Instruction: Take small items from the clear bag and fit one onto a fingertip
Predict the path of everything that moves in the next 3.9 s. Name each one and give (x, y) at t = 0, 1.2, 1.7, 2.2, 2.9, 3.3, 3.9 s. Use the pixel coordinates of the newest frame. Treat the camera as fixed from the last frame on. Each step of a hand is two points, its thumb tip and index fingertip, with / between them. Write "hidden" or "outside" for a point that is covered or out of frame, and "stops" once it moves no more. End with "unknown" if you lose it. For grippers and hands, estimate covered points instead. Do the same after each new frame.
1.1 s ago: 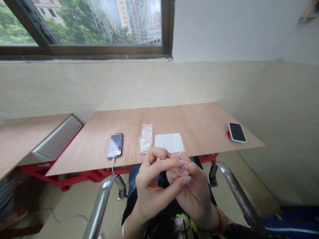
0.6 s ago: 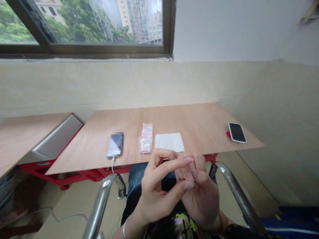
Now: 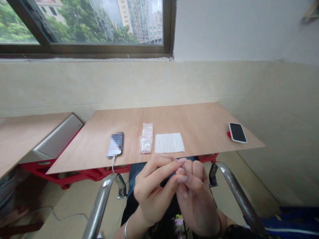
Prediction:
small clear zip bag of false nails: (147, 138) (147, 138) (147, 138) (147, 138) (147, 138) (147, 138) (162, 120)
translucent false nail tip: (181, 171) (176, 171) (172, 173) (173, 168) hidden hidden hidden
left hand: (182, 176)/(186, 164) (174, 174)/(175, 168) (171, 176)/(169, 174) (171, 170)/(171, 169) (141, 136)/(140, 136) (144, 149)/(142, 147) (159, 121)/(161, 119)
right hand: (183, 173)/(197, 192) (181, 178)/(191, 195) (178, 180)/(190, 198) (180, 174)/(190, 191) (255, 194)/(238, 214) (233, 194)/(222, 213) (169, 115)/(165, 125)

